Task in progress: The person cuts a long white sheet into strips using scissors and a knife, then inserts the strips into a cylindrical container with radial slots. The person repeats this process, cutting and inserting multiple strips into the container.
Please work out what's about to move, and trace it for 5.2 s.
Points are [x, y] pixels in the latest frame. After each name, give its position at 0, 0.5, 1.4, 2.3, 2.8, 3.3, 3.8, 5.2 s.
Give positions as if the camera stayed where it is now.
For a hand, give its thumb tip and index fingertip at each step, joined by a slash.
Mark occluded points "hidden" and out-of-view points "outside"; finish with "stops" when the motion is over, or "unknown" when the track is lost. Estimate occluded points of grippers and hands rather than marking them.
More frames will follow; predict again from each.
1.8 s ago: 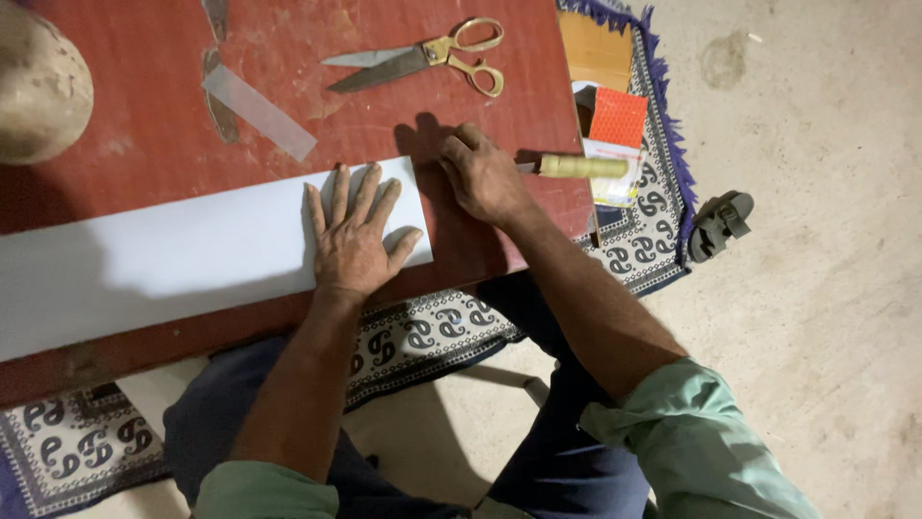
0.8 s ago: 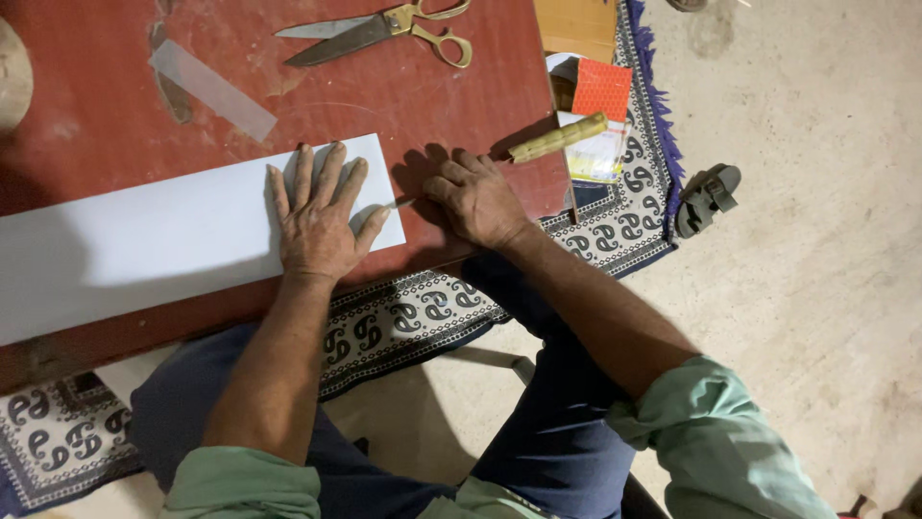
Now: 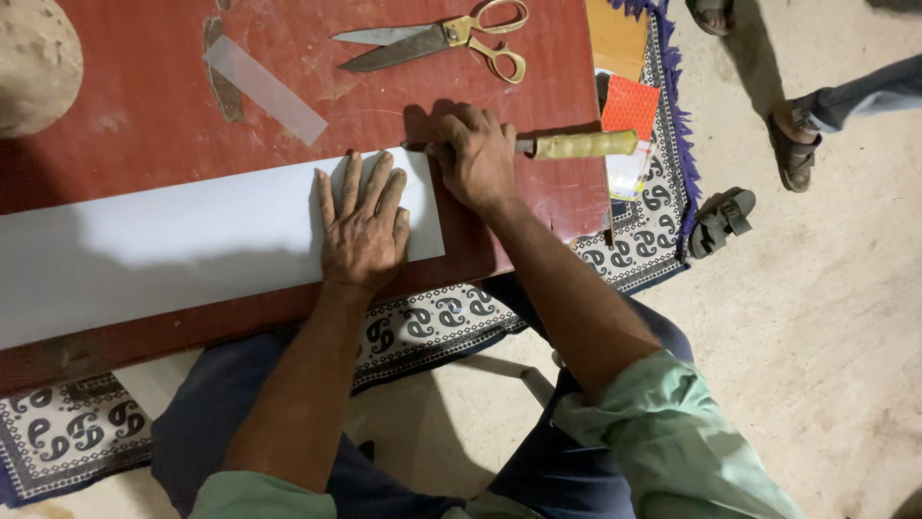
knife with yellowish wrapped handle: [527, 146] [531, 166] [537, 198] [485, 266] [433, 303] [461, 295] [445, 224] [474, 127]
left hand: [407, 215]/[399, 175] [406, 209]/[399, 165] [399, 207]/[401, 181] [408, 216]/[412, 181] [416, 208]/[416, 175] [427, 241]/[417, 186] [412, 242]/[419, 188] [372, 200]/[368, 201]
right hand: [433, 149]/[439, 141] [449, 182]/[433, 173] [451, 234]/[442, 222] [487, 288]/[486, 265] [454, 334]/[435, 302] [468, 318]/[457, 290] [453, 240]/[445, 220] [407, 223]/[382, 194]

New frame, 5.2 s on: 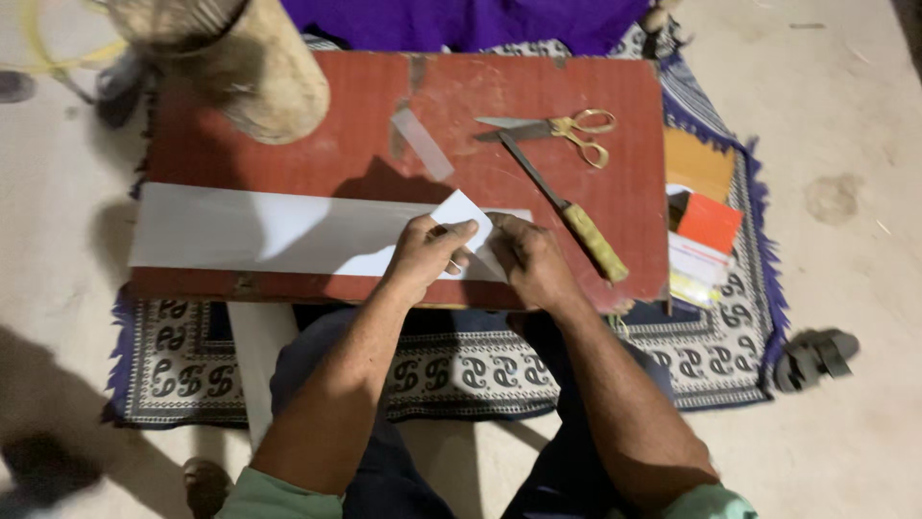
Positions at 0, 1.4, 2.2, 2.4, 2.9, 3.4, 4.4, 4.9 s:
slotted metal cylinder (motor stator): [245, 61] [208, 26] [163, 58] [156, 56] [110, 50] [154, 59] stops
short white cut strip: [464, 223] [413, 181] [378, 138] [264, 39] [217, 9] [229, 21] outside outside
left hand: [471, 229]/[468, 231] [154, 30]/[110, 10] [234, 113]/[174, 107] [194, 124]/[182, 110] [138, 94]/[133, 86] [174, 113]/[168, 113] [164, 115]/[171, 109] [165, 117]/[168, 107]
right hand: [494, 246]/[482, 218] [419, 206]/[428, 172] [396, 160]/[396, 139] [320, 55]/[281, 23] [223, 2]/outside [248, 11]/[256, 0] [239, 38]/[244, 25] [268, 34]/[271, 20]

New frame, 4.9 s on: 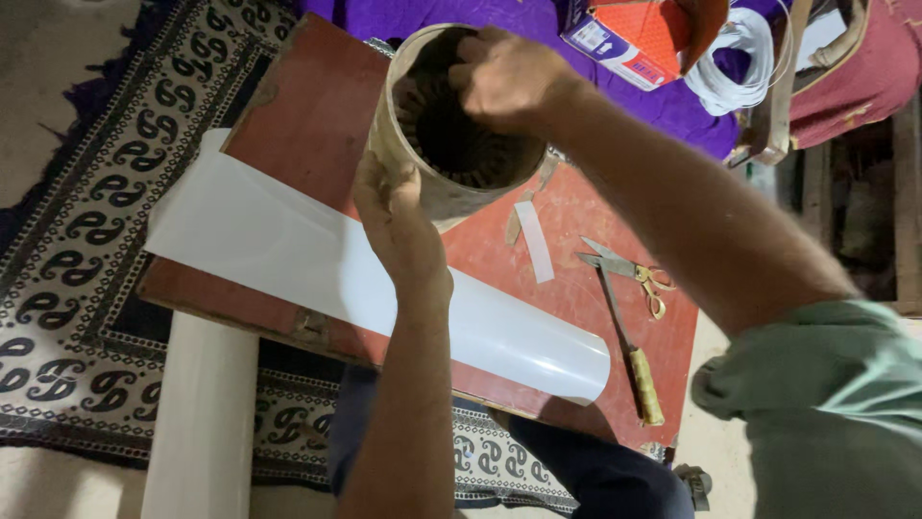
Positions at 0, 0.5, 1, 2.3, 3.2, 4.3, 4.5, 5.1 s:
slotted metal cylinder (motor stator): [455, 123] [454, 128] [441, 138] [444, 143] [437, 145] [449, 134] stops
short white cut strip: [490, 60] [478, 85] [478, 85] [476, 90] [484, 82] [608, 258] [536, 310] [618, 289]
left hand: [404, 170]/[380, 143] [392, 170]/[376, 145] [444, 82]/[442, 62] [457, 82]/[469, 74] [466, 77]/[476, 80] [552, 186]/[546, 147] [525, 268]/[515, 252] [596, 288]/[601, 240]
right hand: [492, 112]/[502, 103] [527, 57]/[545, 36] [514, 89]/[505, 93] [529, 86]/[522, 97] [530, 86]/[522, 96] [556, 190]/[545, 195] [630, 308]/[630, 300] [650, 304]/[653, 288]

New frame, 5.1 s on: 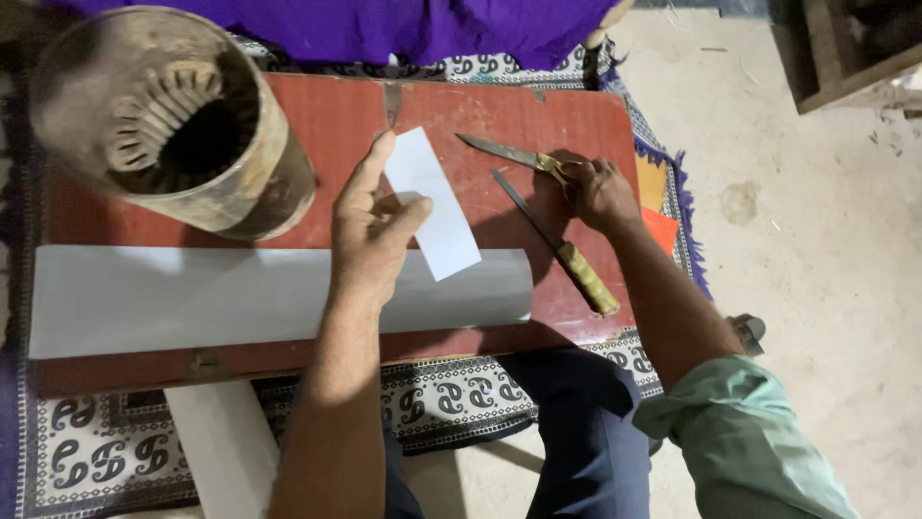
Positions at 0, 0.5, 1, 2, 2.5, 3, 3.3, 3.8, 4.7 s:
brass-handled scissors: [539, 161] [543, 162] [539, 187] [435, 247] [434, 247] [435, 250] [439, 236] [442, 231] [443, 243]
short white cut strip: [431, 203] [387, 157] [339, 121] [336, 118] [333, 118] [331, 119] [365, 129] [372, 129] [384, 185]
left hand: [417, 211]/[396, 156] [398, 175]/[392, 152] [370, 165]/[351, 127] [374, 184]/[342, 128] [376, 182]/[341, 127] [375, 183]/[340, 128] [400, 194]/[369, 139] [407, 196]/[377, 141] [397, 196]/[369, 143]
right hand: [569, 182]/[566, 163] [562, 177]/[568, 170] [523, 212]/[528, 216] [424, 309]/[446, 300] [422, 309]/[448, 304] [420, 311]/[450, 313] [422, 297]/[447, 301] [426, 293]/[450, 300] [424, 301]/[450, 303]

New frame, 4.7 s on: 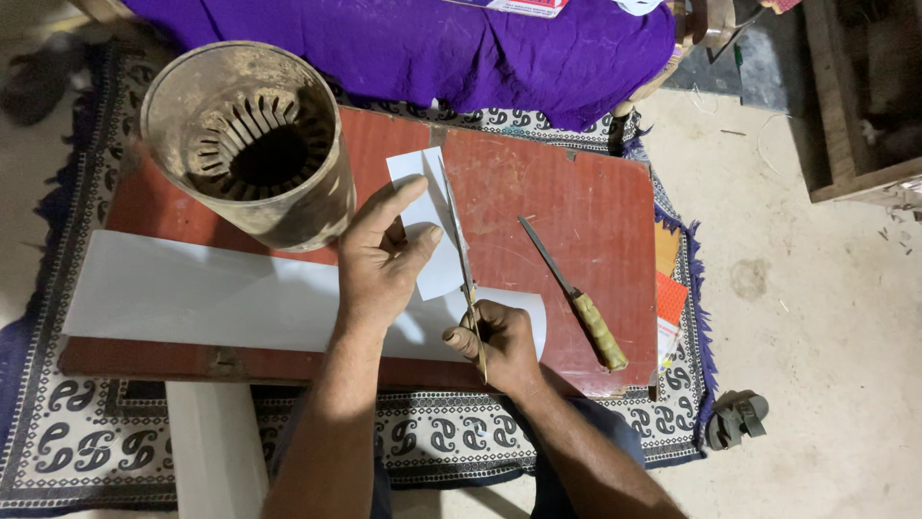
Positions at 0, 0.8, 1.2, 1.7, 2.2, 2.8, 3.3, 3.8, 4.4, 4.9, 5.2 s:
brass-handled scissors: [468, 283] [482, 270] [530, 262] [525, 262] stops
slotted metal cylinder (motor stator): [251, 144] [251, 144] [251, 144] [251, 144] [251, 144] [242, 139] [234, 140] [238, 142] [242, 139] [205, 128] [205, 128]
short white cut strip: [428, 223] [448, 223] [402, 228] [409, 231] [331, 221] [327, 103] hidden hidden hidden [204, 178] [232, 194]
left hand: [437, 235]/[421, 185] [456, 246]/[447, 199] [400, 218]/[371, 171] [403, 227]/[403, 211] [316, 211]/[315, 206] [220, 208]/[212, 194] [187, 220]/[173, 206] [184, 222]/[176, 208] [183, 225]/[172, 209] [164, 202]/[175, 177] [233, 186]/[236, 183]
right hand: [445, 335]/[467, 341] [455, 320]/[470, 329] [522, 287]/[545, 288] [410, 282]/[417, 206] [347, 247]/[308, 205] [352, 95]/[351, 83] [340, 104]/[339, 103] [341, 103]/[353, 104] [333, 94]/[331, 103] [254, 148]/[222, 154] [268, 206]/[149, 178]

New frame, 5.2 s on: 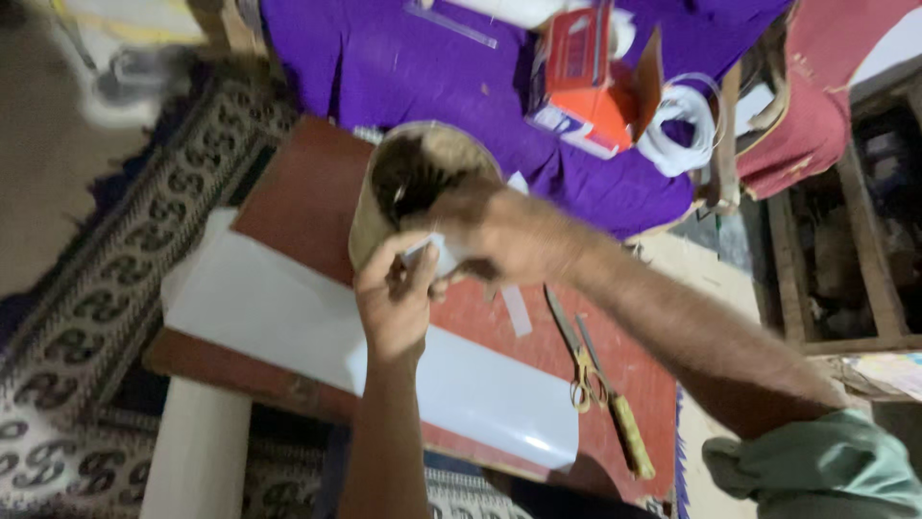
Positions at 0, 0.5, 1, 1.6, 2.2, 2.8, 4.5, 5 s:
slotted metal cylinder (motor stator): [418, 187] [431, 206] [431, 209] [435, 211] [438, 212] [438, 210] [443, 206] [458, 210]
short white cut strip: [439, 252] [461, 157] [504, 115] [481, 121] [467, 109] hidden hidden [542, 276]
left hand: [434, 245]/[430, 241] [376, 241]/[378, 244] [351, 245]/[353, 245] [388, 248]/[383, 222] [388, 254]/[380, 227] [385, 257]/[377, 228] [390, 256]/[387, 236] [551, 298]/[511, 228]
right hand: [466, 270]/[407, 227] [480, 166]/[460, 150] [456, 170]/[443, 169] [433, 178]/[434, 163] [445, 181]/[455, 169] [447, 179]/[454, 173] unknown

